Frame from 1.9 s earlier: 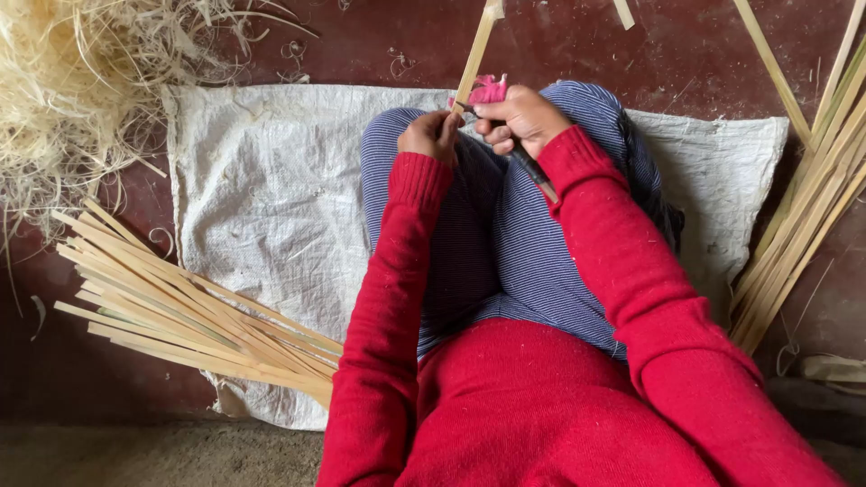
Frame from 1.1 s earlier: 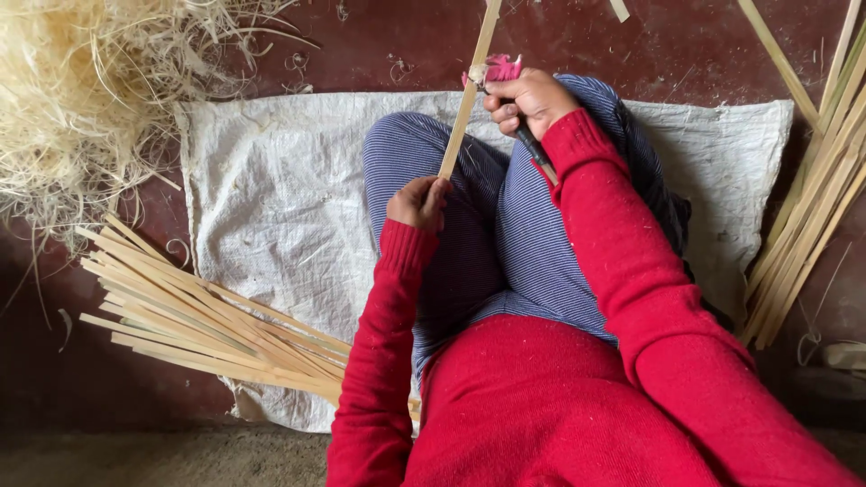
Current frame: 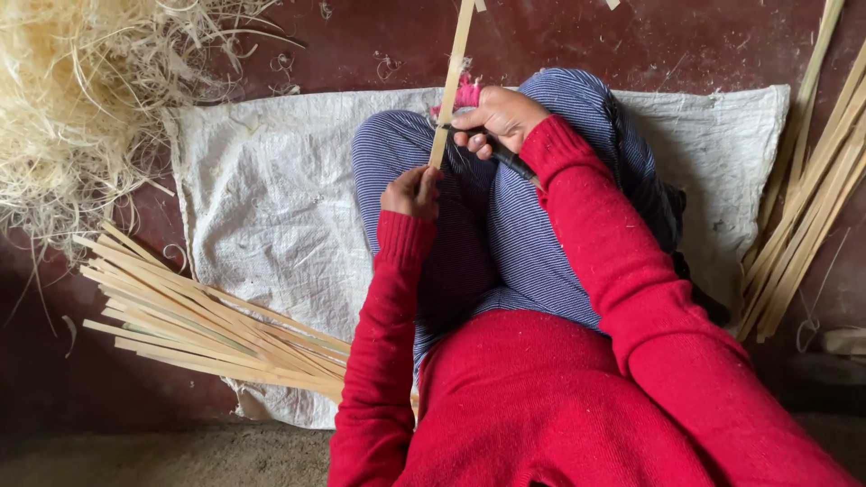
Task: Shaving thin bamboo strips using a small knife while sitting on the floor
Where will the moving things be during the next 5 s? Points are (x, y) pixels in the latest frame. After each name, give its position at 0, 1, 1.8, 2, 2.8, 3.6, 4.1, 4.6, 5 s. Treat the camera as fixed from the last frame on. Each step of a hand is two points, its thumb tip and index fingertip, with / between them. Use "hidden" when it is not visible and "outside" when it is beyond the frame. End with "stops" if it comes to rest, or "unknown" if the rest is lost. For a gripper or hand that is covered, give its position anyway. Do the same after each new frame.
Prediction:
thin bamboo strip: (441, 139) (412, 204) (442, 144) (439, 164) (416, 155) (445, 111) (443, 134) (445, 120) (428, 162)
small knife with black handle: (501, 152) (523, 91) (512, 135) (517, 129) (539, 106) (511, 137) (515, 138) (514, 139) (537, 74)
left hand: (433, 170)/(443, 180) (402, 246)/(412, 256) (433, 175)/(442, 187) (430, 204)/(438, 213) (410, 197)/(421, 208) (441, 140)/(445, 145) (436, 166)/(444, 176) (439, 146)/(448, 160) (419, 196)/(425, 207)
right hand: (450, 125)/(449, 124) (492, 39)/(480, 39) (467, 95)/(472, 92) (472, 85)/(478, 82) (516, 39)/(510, 37) (464, 93)/(468, 93) (466, 95)/(475, 96) (465, 101)/(466, 96) (528, 8)/(525, 11)

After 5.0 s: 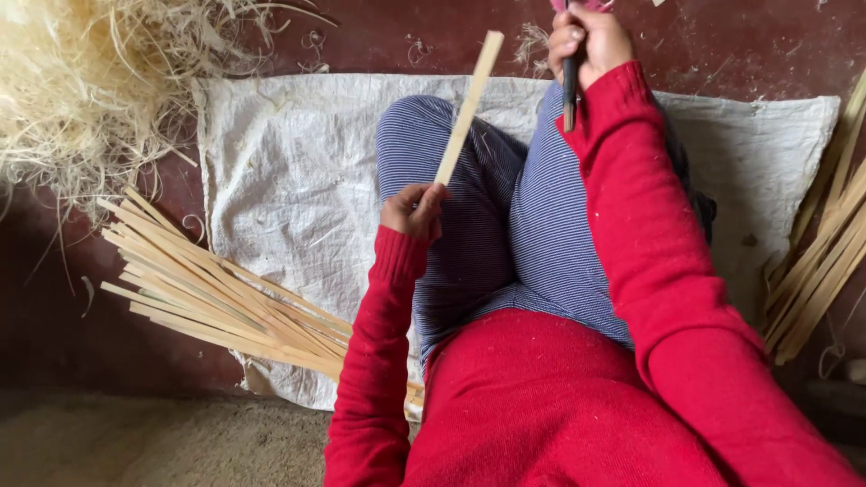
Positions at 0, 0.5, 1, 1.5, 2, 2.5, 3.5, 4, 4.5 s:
thin bamboo strip: (452, 152) (482, 93) (465, 145) (415, 139) (475, 71) (463, 158) (465, 120) (457, 117) (457, 152)
small knife with black handle: (570, 70) (533, 137) (545, 122) (541, 102) (529, 136) (561, 104) (531, 137) (530, 144) (543, 127)
left hand: (440, 185)/(445, 197) (473, 120)/(473, 129) (449, 179)/(453, 187) (409, 176)/(416, 183) (466, 104)/(469, 117) (445, 197)/(448, 205) (453, 150)/(453, 153) (448, 151)/(449, 152) (441, 187)/(444, 190)
right hand: (567, 1)/(563, 5) (486, 96)/(469, 87) (503, 76)/(490, 64) (521, 43)/(515, 39) (479, 96)/(480, 95) (530, 45)/(528, 40) (481, 101)/(469, 94) (479, 101)/(468, 99) (496, 82)/(483, 70)

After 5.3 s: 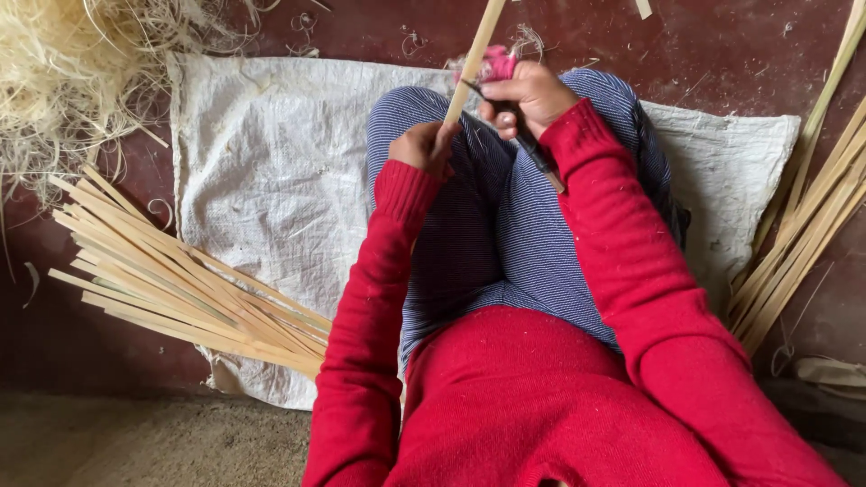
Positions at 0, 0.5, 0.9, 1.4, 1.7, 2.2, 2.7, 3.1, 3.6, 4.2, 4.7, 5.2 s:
thin bamboo strip: (457, 103) (460, 105) (434, 166) (380, 177) (412, 177) (329, 242) (217, 118) (467, 55) (489, 36) (488, 48) (494, 70) (467, 51)
small knife with black handle: (526, 138) (517, 148) (547, 119) (541, 119) (537, 125) (590, 72) (550, 115) (558, 89) (566, 91) (566, 95) (549, 111) (556, 113)
left hand: (454, 123)/(452, 151) (446, 131)/(445, 147) (419, 189)/(422, 202) (371, 197)/(374, 212) (401, 195)/(404, 214) (318, 257)/(323, 268) (241, 131)/(223, 116) (385, 74)/(391, 67) (241, 113)/(197, 112) (210, 108)/(207, 108) (264, 121)/(278, 110) (455, 101)/(461, 95)
right hand: (479, 90)/(462, 85) (465, 105)/(455, 73) (509, 68)/(505, 59) (517, 53)/(519, 57) (498, 75)/(493, 71) (577, 3)/(580, 10) (545, 16)/(505, 52) (567, 2)/(563, 8) outside/(586, 14) (579, 1)/(589, 23) (534, 28)/(557, 34) (586, 1)/(512, 25)

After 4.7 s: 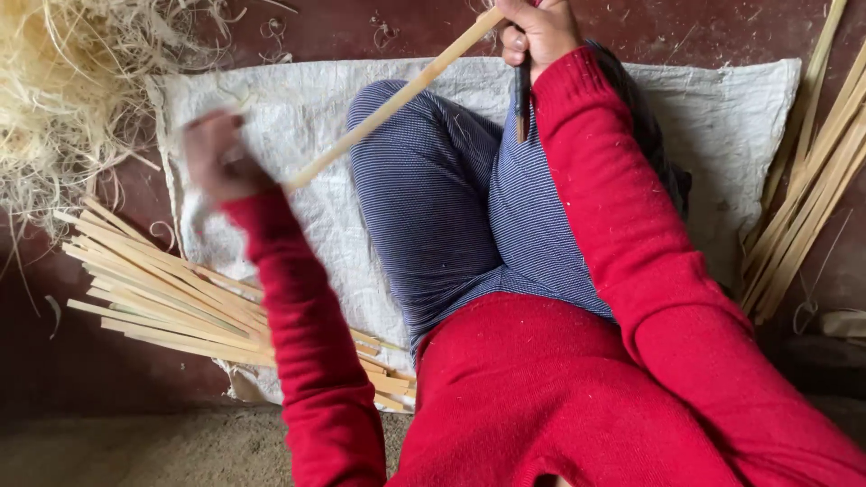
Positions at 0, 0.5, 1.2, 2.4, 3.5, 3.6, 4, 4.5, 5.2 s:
thin bamboo strip: (460, 46) (425, 30) (490, 92) (437, 53) (432, 57) (435, 59) (440, 70) (436, 73) (433, 76)
small knife with black handle: (522, 81) (525, 82) (525, 105) (496, 121) (495, 132) (499, 126) (510, 118) (503, 137) (497, 139)
left hand: (229, 129)/(242, 116) (421, 84)/(427, 77) outside (436, 85)/(447, 82) (427, 98)/(434, 88) (438, 95)/(439, 91) (435, 114)/(447, 102) (440, 107)/(439, 99) (431, 113)/(439, 96)
right hand: outside outside (509, 4)/(485, 85) (445, 78)/(423, 71) (437, 92)/(420, 81) (441, 89)/(428, 88) (457, 72)/(438, 65) (440, 103)/(418, 93) (437, 105)/(416, 91)

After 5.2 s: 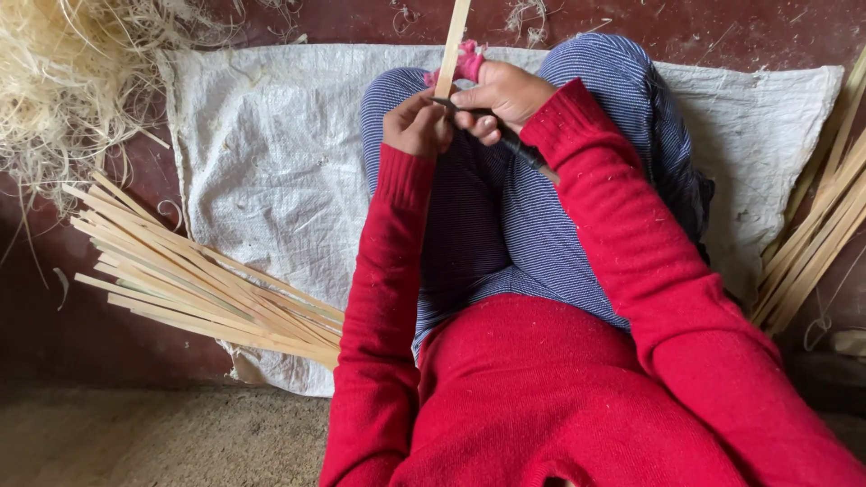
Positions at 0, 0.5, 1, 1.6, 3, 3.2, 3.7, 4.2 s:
thin bamboo strip: (448, 68) (455, 65) (449, 67) (455, 72) (445, 73) (451, 68) (466, 69) (449, 86)
small knife with black handle: (510, 138) (518, 132) (516, 142) (515, 143) (520, 129) (510, 145) (518, 140) (536, 108)
left hand: (444, 106)/(453, 89) (460, 101)/(457, 118) (436, 108)/(446, 113) (441, 109)/(446, 123) (430, 111)/(455, 98) (434, 106)/(447, 109) (456, 107)/(456, 127) (440, 128)/(452, 117)
right hand: (451, 100)/(430, 83) (460, 88)/(441, 86) (453, 101)/(436, 92) (455, 102)/(438, 92) (467, 79)/(452, 74) (450, 101)/(432, 90) (457, 98)/(443, 100) (493, 47)/(495, 44)

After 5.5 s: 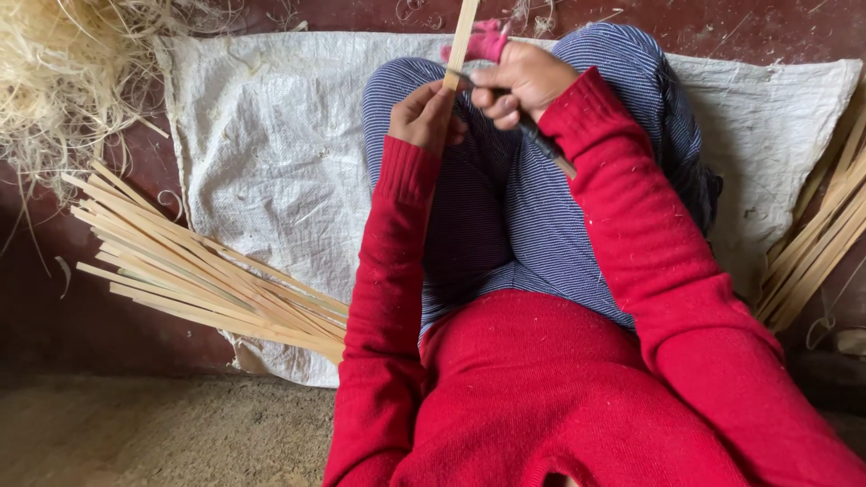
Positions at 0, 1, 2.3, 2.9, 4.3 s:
thin bamboo strip: (457, 57) (472, 68) (373, 151) (449, 72) (454, 122)
small knife with black handle: (528, 126) (542, 98) hidden (525, 119) (555, 79)
left hand: (448, 89)/(464, 88) (465, 99)/(473, 98) (353, 222)/(363, 228) (442, 106)/(446, 111) (436, 179)/(440, 182)
right hand: (468, 78)/(451, 64) (498, 31)/(482, 30) unknown

